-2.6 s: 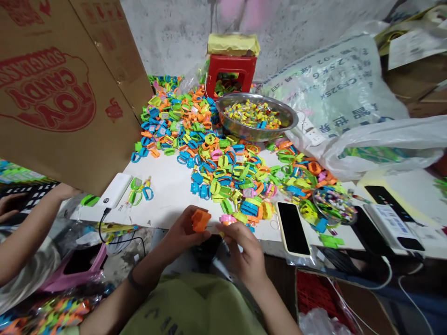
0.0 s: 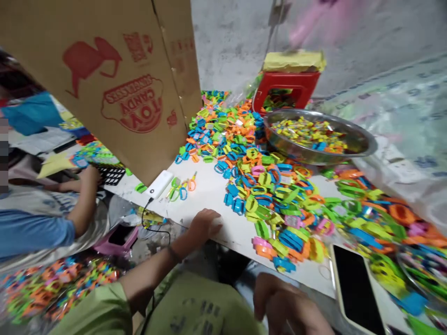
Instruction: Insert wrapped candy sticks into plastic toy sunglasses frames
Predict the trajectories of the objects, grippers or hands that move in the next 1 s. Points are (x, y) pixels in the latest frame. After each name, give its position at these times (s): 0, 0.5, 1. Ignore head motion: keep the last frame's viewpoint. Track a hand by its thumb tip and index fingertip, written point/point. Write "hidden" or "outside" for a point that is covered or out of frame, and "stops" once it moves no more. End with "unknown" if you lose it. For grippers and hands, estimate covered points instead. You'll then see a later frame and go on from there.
left hand: (220, 223)/(219, 218) (121, 199)/(121, 202) unknown

